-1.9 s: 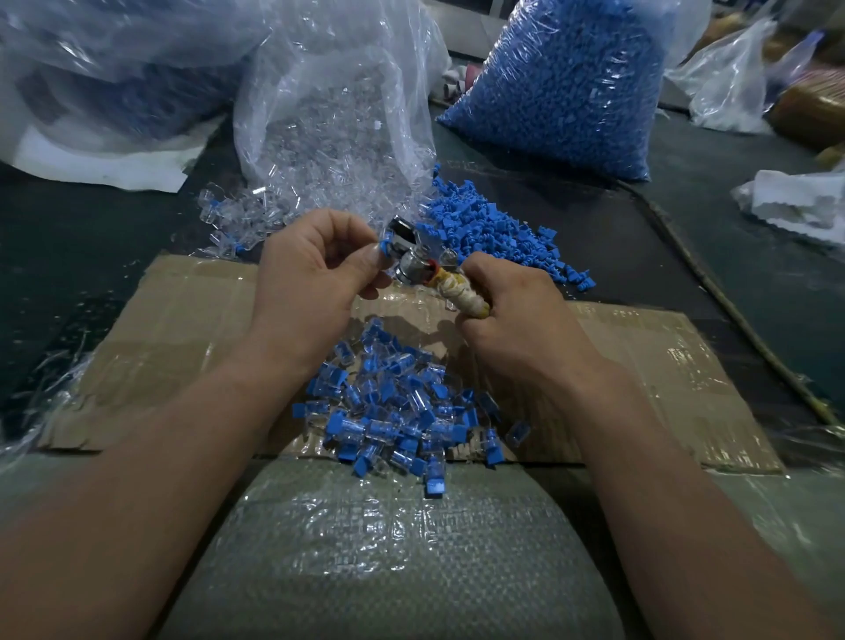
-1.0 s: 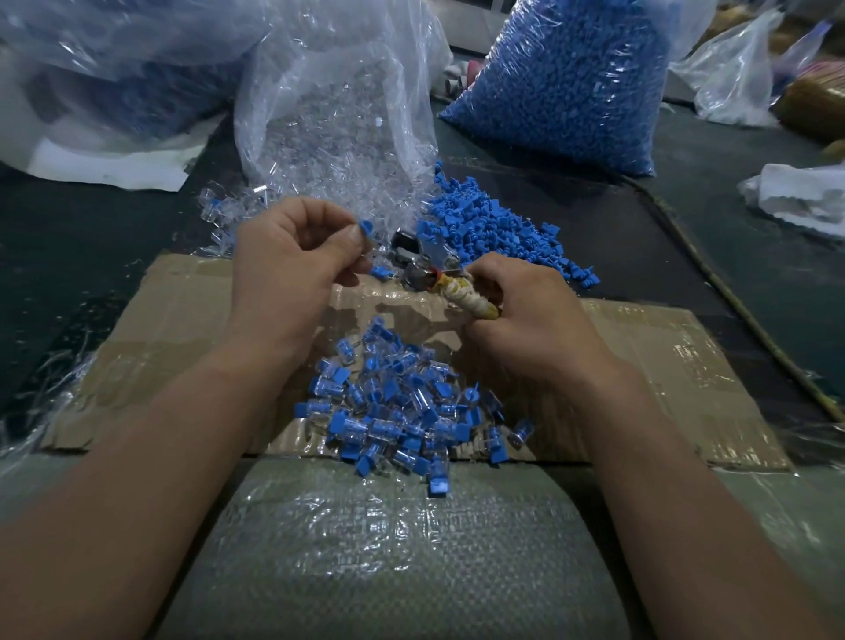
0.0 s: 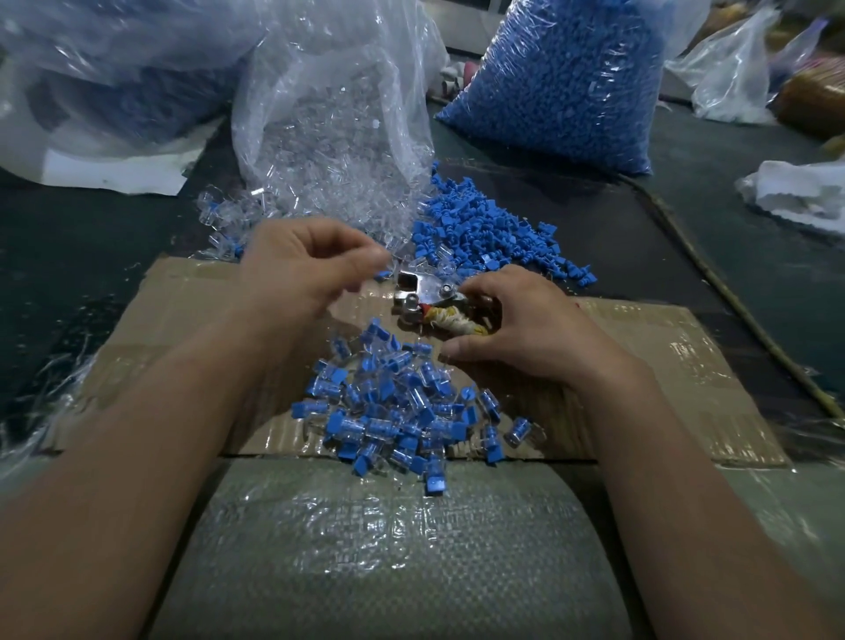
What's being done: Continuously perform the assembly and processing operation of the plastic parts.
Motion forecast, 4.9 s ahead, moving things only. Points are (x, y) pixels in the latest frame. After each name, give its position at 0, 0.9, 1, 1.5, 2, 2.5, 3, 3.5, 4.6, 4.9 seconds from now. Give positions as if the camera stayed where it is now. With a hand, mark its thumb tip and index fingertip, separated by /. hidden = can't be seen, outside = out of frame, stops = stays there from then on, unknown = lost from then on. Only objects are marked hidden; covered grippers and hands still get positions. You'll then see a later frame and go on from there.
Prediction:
clear plastic housing: hidden hidden hidden (372, 247) (380, 258) (379, 256) (379, 259) (381, 260) (405, 268) (403, 266)
small blue plastic insert: hidden hidden hidden hidden hidden hidden (496, 279) (501, 280) (412, 264) (412, 262)
left hand: (390, 258)/(386, 262) (349, 269)/(350, 236) (357, 272)/(356, 233) (370, 242)/(371, 250) (381, 256)/(377, 257) (379, 260)/(377, 251) (379, 263)/(379, 254) (379, 263)/(379, 254) (409, 279)/(406, 264) (407, 274)/(410, 258)
right hand: (434, 342)/(449, 278) (475, 273)/(481, 274) (494, 263)/(494, 266) (517, 258)/(506, 252) (488, 279)/(485, 276) (506, 269)/(480, 255) (505, 281)/(488, 259) (504, 275)/(493, 259) (409, 268)/(414, 260) (401, 270)/(404, 227)

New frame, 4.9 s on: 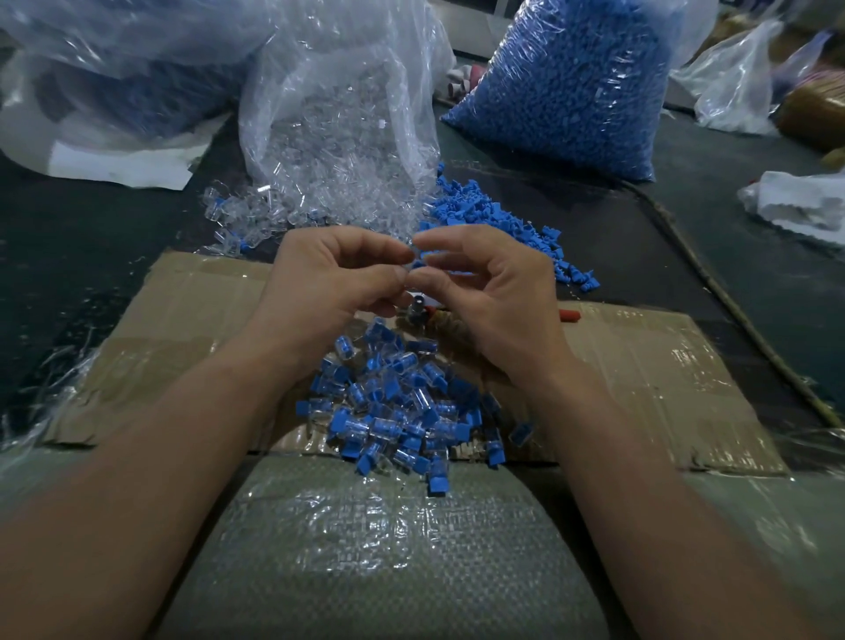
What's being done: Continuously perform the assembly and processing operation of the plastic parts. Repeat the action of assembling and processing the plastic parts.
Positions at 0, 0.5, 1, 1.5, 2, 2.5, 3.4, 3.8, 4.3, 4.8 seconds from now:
pliers with taped handle: (438, 319) (438, 319) (438, 319) (438, 319) (457, 324) (455, 305) (450, 275) (448, 278) (445, 278) (453, 311)
clear plastic housing: (407, 267) (411, 275) (413, 273) (409, 278) (392, 261) (390, 260) (392, 242) (393, 247) (388, 245) (406, 269)
small blue plastic insert: (416, 263) (418, 278) (422, 276) (415, 280) (393, 255) (390, 253) (385, 238) (386, 244) (382, 242) (408, 276)
left hand: (411, 274)/(415, 259) (415, 283)/(412, 274) (407, 281)/(411, 271) (411, 290)/(409, 278) (388, 264)/(386, 257) (383, 261)/(383, 256) (378, 244)/(381, 240) (375, 247)/(380, 243) (371, 243)/(376, 241) (393, 277)/(405, 267)
right hand: (405, 271)/(409, 227) (407, 290)/(407, 240) (418, 282)/(414, 240) (409, 289)/(409, 253) (478, 347)/(480, 290) (483, 330)/(475, 307) (454, 311)/(463, 279) (454, 315)/(457, 291) (457, 311)/(459, 295) (453, 350)/(452, 297)

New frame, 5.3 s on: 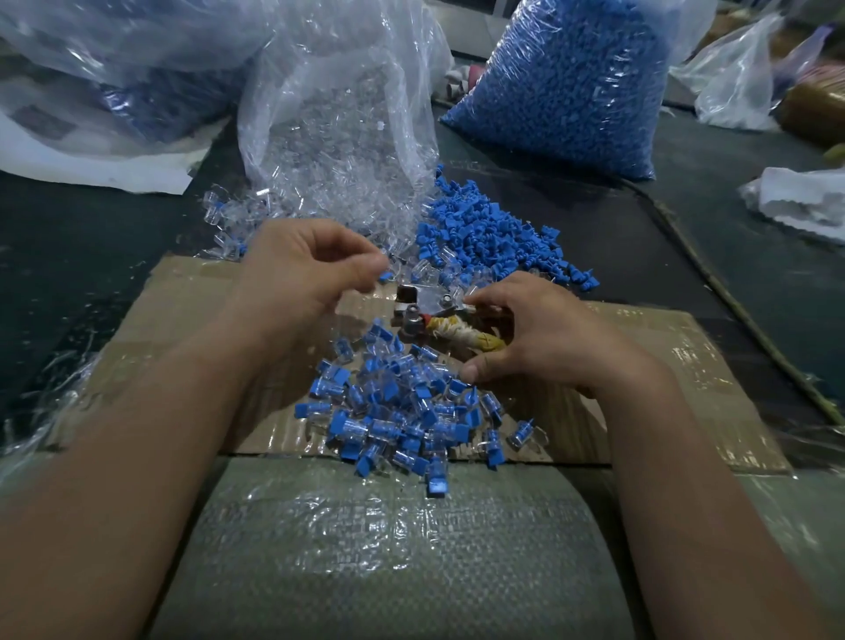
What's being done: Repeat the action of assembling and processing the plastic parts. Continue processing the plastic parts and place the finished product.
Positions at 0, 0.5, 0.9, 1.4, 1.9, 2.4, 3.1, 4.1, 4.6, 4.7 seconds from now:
assembled blue and clear part: (385, 277) (385, 277) (366, 280) hidden hidden hidden hidden hidden hidden hidden
clear plastic housing: hidden hidden hidden hidden hidden (406, 256) (416, 263) (419, 270) stops
small blue plastic insert: hidden hidden hidden hidden hidden hidden (451, 253) (429, 269) stops
left hand: (388, 265)/(382, 264) (391, 285)/(403, 237) (385, 281)/(379, 239) (383, 292)/(372, 276) (364, 279)/(361, 274) (404, 270)/(400, 254) (420, 285)/(422, 250) (427, 290)/(420, 265) (419, 284)/(418, 263) (421, 284)/(419, 266)
right hand: (449, 374)/(453, 289) (462, 306)/(472, 287) (471, 299)/(481, 285) (472, 302)/(483, 286) (471, 303)/(484, 286) (411, 291)/(417, 264) (460, 260)/(447, 243) (420, 272)/(431, 281) (412, 283)/(417, 233) (413, 283)/(422, 232)

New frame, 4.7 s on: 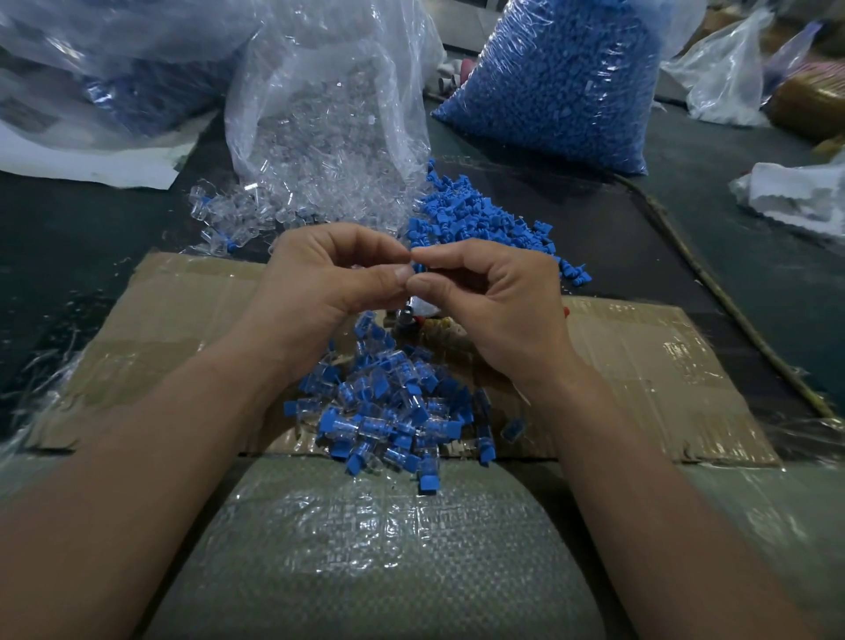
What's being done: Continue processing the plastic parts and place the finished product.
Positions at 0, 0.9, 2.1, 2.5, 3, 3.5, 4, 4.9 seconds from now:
pliers with taped handle: (441, 329) (441, 329) (459, 294) (449, 266) (442, 272) (442, 277) (454, 308) (446, 334)
clear plastic housing: (411, 267) (408, 283) (387, 260) (383, 246) (389, 244) (387, 243) (407, 287) (424, 360)
small blue plastic insert: (417, 267) (416, 284) (382, 250) (378, 237) (380, 237) (377, 237) (407, 296) hidden
left hand: (412, 280)/(410, 262) (413, 291)/(418, 285) (376, 259)/(373, 253) (371, 248)/(371, 239) (375, 249)/(378, 242) (371, 248)/(375, 246) (392, 295)/(400, 286) (373, 266)/(385, 253)
right hand: (404, 279)/(412, 227) (405, 298)/(409, 249) (483, 312)/(479, 297) (463, 304)/(465, 274) (451, 310)/(451, 288) (451, 309)/(445, 288) (446, 344)/(449, 294) (442, 349)/(448, 284)

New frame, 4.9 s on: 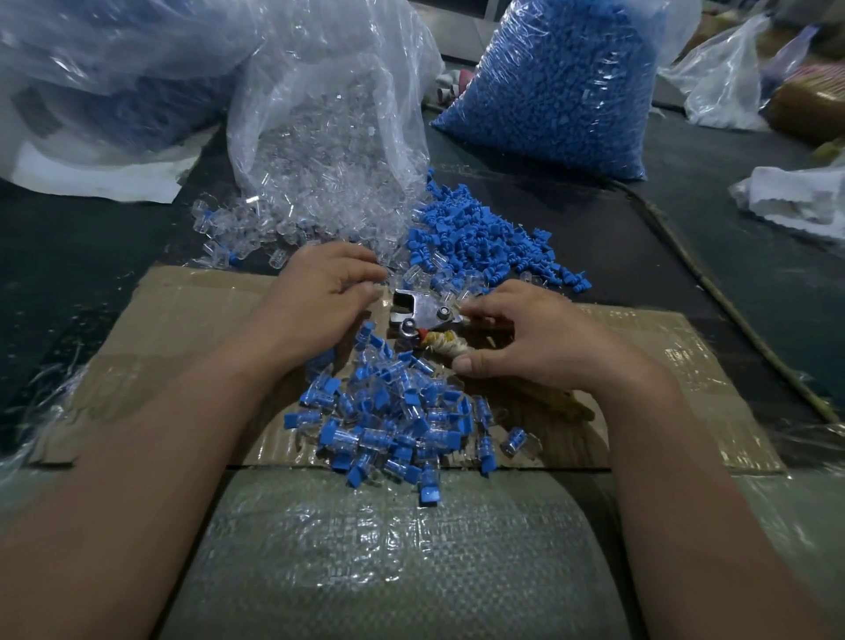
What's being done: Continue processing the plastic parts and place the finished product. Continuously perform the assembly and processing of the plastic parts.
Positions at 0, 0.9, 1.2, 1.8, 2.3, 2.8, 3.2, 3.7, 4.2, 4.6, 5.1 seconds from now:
clear plastic housing: hidden (364, 251) (377, 267) (391, 275) (397, 274) (404, 278) (405, 281) (410, 281) (411, 287) (407, 284) (399, 277)
small blue plastic insert: hidden hidden (494, 292) (496, 288) (437, 263) (412, 277) (411, 277) (417, 282) (418, 288) (413, 285) (397, 269)
left hand: (374, 276)/(385, 263) (367, 254)/(369, 249) (377, 279)/(365, 281) (386, 274)/(383, 270) (396, 274)/(390, 273) (408, 290)/(402, 277) (414, 291)/(408, 278) (409, 295)/(405, 279) (415, 299)/(417, 290) (407, 294)/(404, 285) (391, 278)/(389, 269)
right hand: (443, 357)/(449, 293) (520, 267)/(519, 273) (501, 283)/(488, 270) (505, 275)/(491, 273) (435, 260)/(439, 264) (418, 267)/(423, 272) (409, 276)/(418, 276) (409, 294)/(408, 238) (413, 295)/(406, 259) (407, 297)/(409, 255) (467, 388)/(463, 308)

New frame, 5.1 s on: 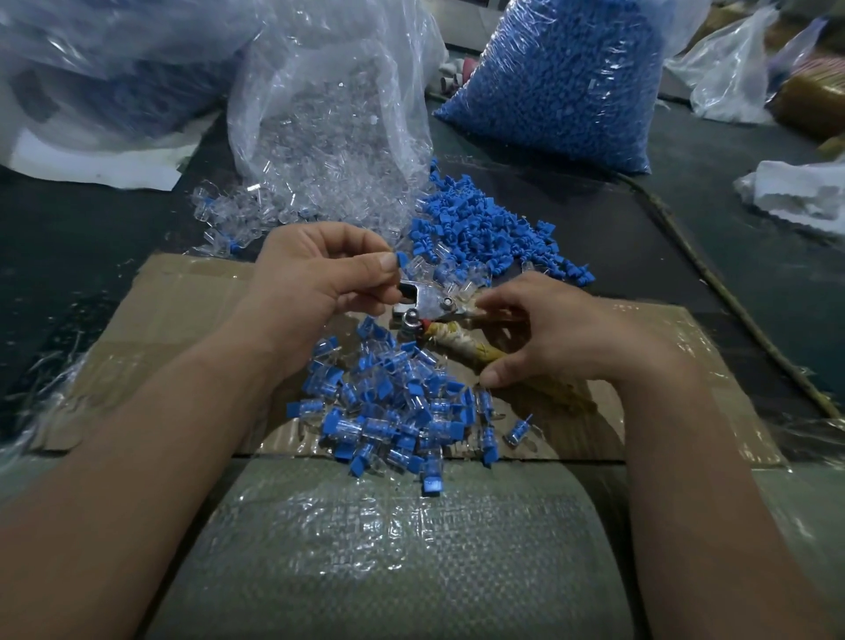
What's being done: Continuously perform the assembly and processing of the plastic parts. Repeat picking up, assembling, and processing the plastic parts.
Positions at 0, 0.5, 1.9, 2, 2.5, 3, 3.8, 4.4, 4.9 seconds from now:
pliers with taped handle: (457, 338) (460, 301) (451, 278) (449, 277) (460, 309) (456, 330) (466, 338) stops
clear plastic housing: (401, 268) (398, 263) (395, 245) (394, 245) (423, 291) (411, 379) hidden hidden hidden
small blue plastic insert: (400, 260) (395, 257) (388, 241) (387, 241) (423, 303) (413, 390) stops
clear plastic housing: hidden hidden hidden hidden hidden hidden (357, 269) (355, 244) (375, 236)
left hand: (395, 268)/(393, 260) (389, 266)/(387, 257) (380, 248)/(385, 244) (377, 248)/(382, 243) (412, 300)/(421, 281) (374, 255)/(380, 247) (354, 266)/(363, 246) (357, 243)/(364, 231) (368, 233)/(387, 230)
right hand: (469, 380)/(465, 301) (491, 320)/(484, 309) (464, 313)/(467, 300) (459, 312)/(461, 298) (455, 350)/(457, 291) (450, 351)/(458, 285) (504, 274)/(502, 273) (517, 269)/(512, 269) (496, 276)/(476, 268)

